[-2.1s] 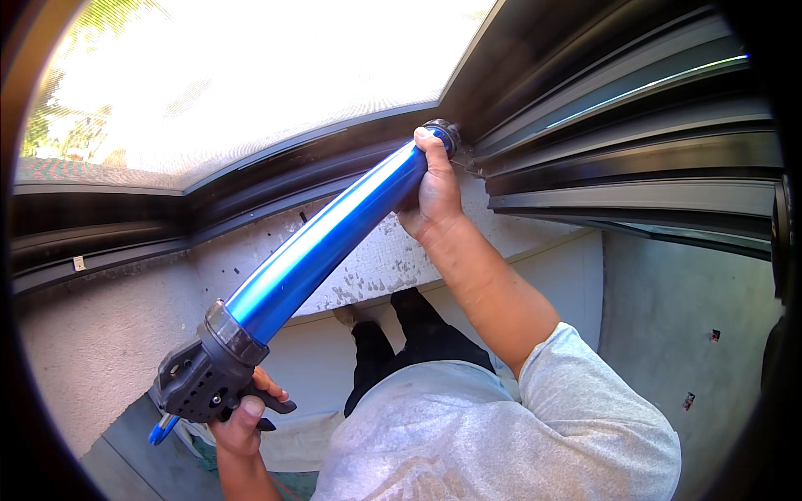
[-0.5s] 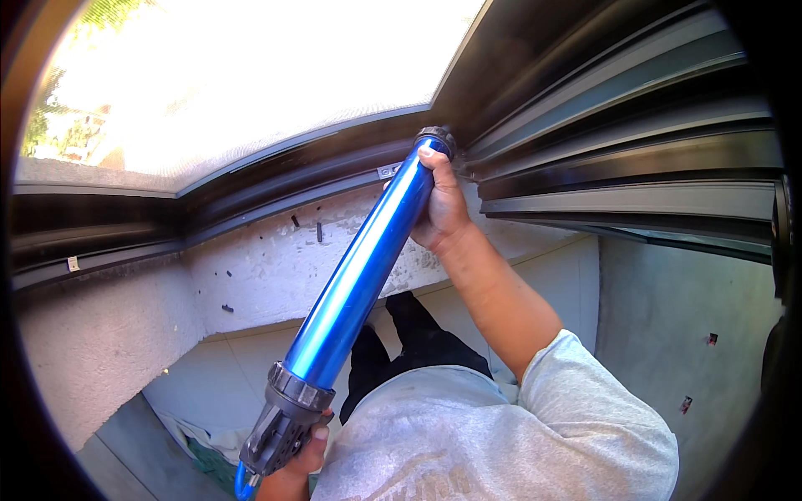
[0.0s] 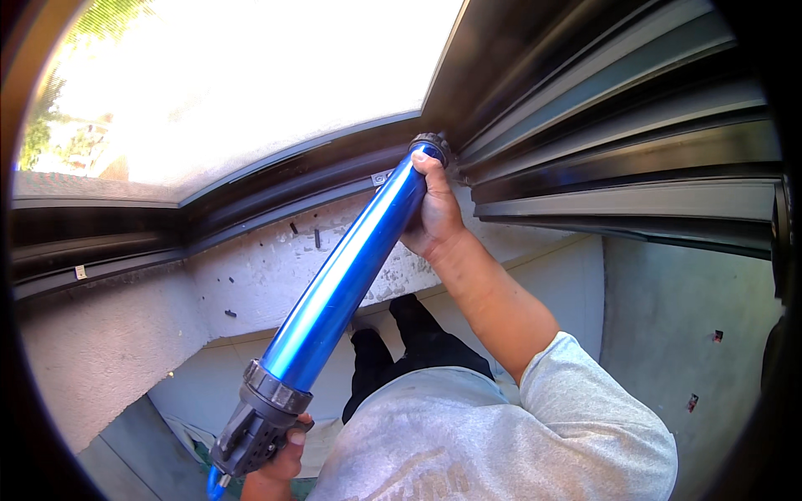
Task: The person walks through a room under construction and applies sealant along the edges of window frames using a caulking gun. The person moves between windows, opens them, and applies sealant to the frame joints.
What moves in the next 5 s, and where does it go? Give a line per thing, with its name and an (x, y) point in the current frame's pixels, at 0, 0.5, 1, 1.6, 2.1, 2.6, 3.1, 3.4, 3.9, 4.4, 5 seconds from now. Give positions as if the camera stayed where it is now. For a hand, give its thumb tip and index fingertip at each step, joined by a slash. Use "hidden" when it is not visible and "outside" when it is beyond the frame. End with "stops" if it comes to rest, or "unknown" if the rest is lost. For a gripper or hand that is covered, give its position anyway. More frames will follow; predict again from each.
blue caulking gun: (336, 293) (333, 288) (325, 284) (273, 259) (253, 246) (248, 454) (247, 486) (275, 478) (249, 470) (230, 464) (179, 450)
left hand: (302, 430)/(291, 409) (300, 428)/(288, 407) (284, 423)/(276, 403) (200, 393)/(203, 355) (119, 398)/(146, 355) outside outside (284, 479)/(280, 478) (274, 474)/(282, 478) (232, 464)/(239, 467) (182, 455)/(186, 456)
right hand: (421, 155)/(398, 166) (414, 153)/(393, 168) (418, 153)/(396, 166) (410, 144)/(391, 159) (406, 135)/(391, 155) (338, 325)/(320, 339) (268, 422)/(272, 422) (230, 411)/(237, 411) (142, 412)/(147, 411) (130, 411)/(134, 409) (93, 386)/(97, 383)

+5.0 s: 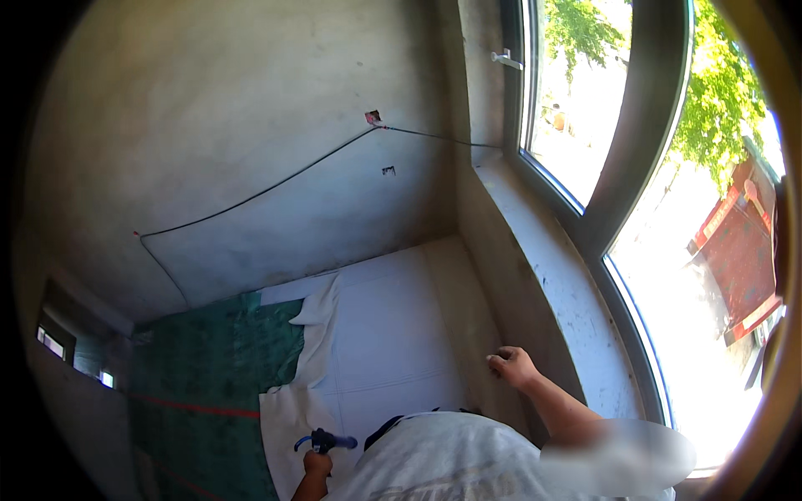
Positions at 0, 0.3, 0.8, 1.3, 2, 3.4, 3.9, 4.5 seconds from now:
blue caulking gun: (326, 441) (318, 424) (315, 305) (343, 226) (389, 229) (431, 216) (436, 186) (465, 154)
dark-framed window sash with silver handle: (576, 94) (576, 94) (576, 94) (586, 66) (575, 176) (618, 250) stops
left hand: (324, 456)/(322, 458) (330, 415)/(326, 418) (337, 272)/(334, 274) (353, 231)/(350, 233) (377, 228)/(378, 226) (402, 206)/(407, 207) (387, 157)/(404, 155) (404, 135)/(421, 142)
right hand: (489, 359)/(492, 367) (477, 262)/(480, 272) (500, 81)/(504, 76) (496, 70)/(513, 67) (454, 207)/(491, 205) (510, 344)/(517, 347) (510, 256)/(505, 249) (533, 180)/(528, 190)

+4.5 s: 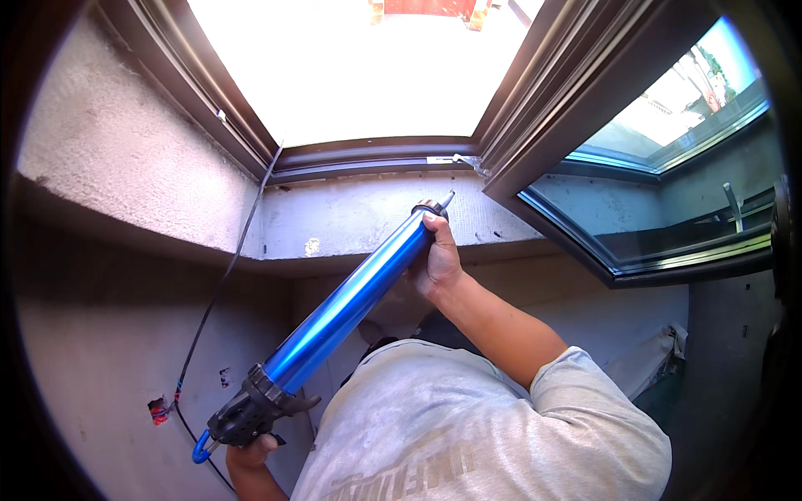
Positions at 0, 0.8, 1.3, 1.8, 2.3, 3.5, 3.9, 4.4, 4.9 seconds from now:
blue caulking gun: (328, 326) (384, 199) (379, 161) (377, 143) (377, 144) (387, 184) (385, 185) (379, 174) (376, 164)
left hand: (278, 443)/(263, 391) (336, 284)/(339, 276) (316, 203)/(322, 221) (305, 164)/(311, 192) (303, 171)/(305, 198) (322, 254)/(337, 266) (323, 258)/(336, 267) (325, 232)/(327, 249) (316, 217)/(318, 231)
right hand: (428, 214)/(411, 222) (455, 145)/(442, 153) (460, 136)/(446, 143) (463, 134)/(447, 140) (459, 133)/(445, 140) (458, 140)/(445, 156) (457, 138)/(445, 149) (452, 138)/(439, 146) (455, 138)/(441, 143)

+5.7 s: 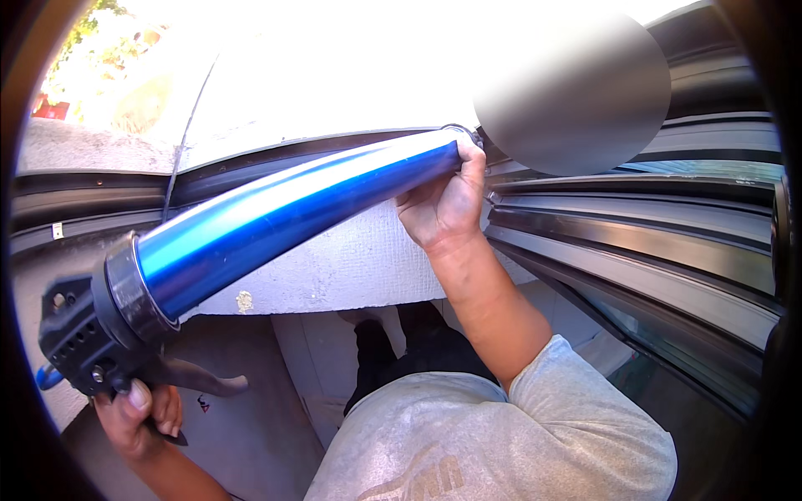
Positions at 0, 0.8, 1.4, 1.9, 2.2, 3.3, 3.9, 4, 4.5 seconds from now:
blue caulking gun: (251, 223) (73, 422) outside (417, 423) (359, 344) (328, 280) (346, 195) (369, 132) (352, 88)
long black cable: (168, 200) (168, 200) (168, 200) (168, 200) (168, 200) (167, 318) (169, 310) (167, 304) (152, 285)
right hand: (467, 138)/(433, 134) (303, 480)/(242, 390) outside outside/(500, 466) (483, 472)/(464, 425) (450, 489)/(430, 439) (457, 484)/(443, 425) (448, 473)/(441, 401) (416, 394)/(401, 317)

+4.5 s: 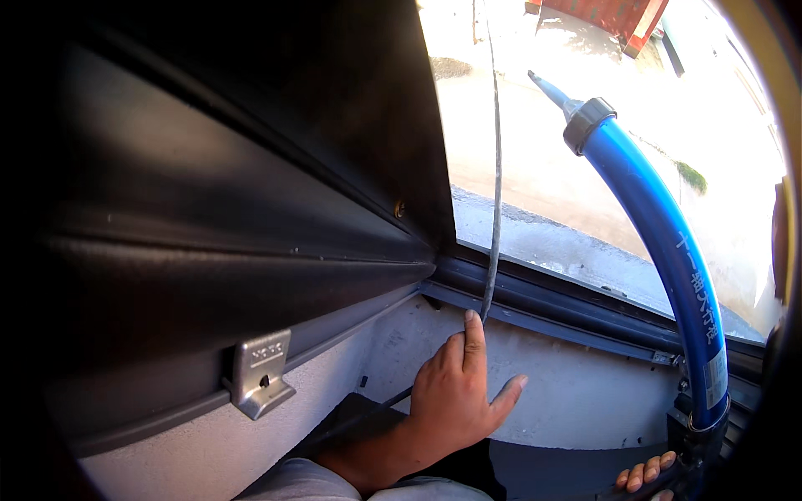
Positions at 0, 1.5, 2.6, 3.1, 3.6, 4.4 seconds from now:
blue caulking gun: (683, 263) (645, 327) (645, 334) (653, 325) (627, 368) (622, 381)
long black cable: (396, 398) (429, 230) (397, 352) (427, 388) (427, 355) (518, 198)
left hand: (519, 382)/(471, 317) (441, 273)/(417, 257) (493, 318)/(455, 277) (537, 365)/(498, 307) (545, 266)/(529, 289) (503, 243)/(511, 266)
right hand: outside/(665, 463) outside/(657, 478) outside/(647, 473) outside/(652, 459) outside/(663, 463) outside/(666, 461)

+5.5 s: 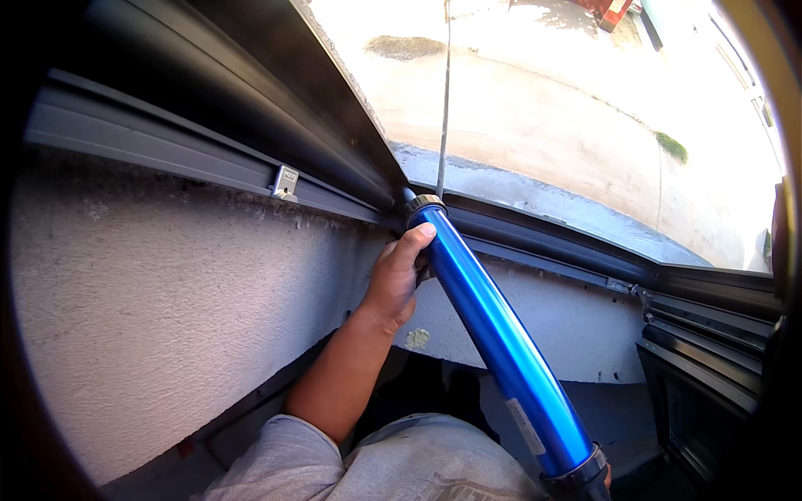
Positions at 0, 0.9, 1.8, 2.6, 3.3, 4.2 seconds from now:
blue caulking gun: (514, 363) (524, 358) (547, 351) (546, 355) (592, 333) (668, 333)
long black cable: (441, 178) (441, 178) (441, 178) (441, 178) (441, 178) (349, 297)
left hand: (426, 226)/(442, 231) (425, 218)/(442, 229) (432, 221)/(447, 233) (430, 225)/(444, 231) (434, 220)/(460, 244) (463, 275)/(429, 254)
right hand: (577, 484)/(576, 439) (579, 489)/(580, 446) (610, 493)/(616, 446) (607, 496)/(613, 451) (661, 488)/(661, 440) outside/(641, 478)

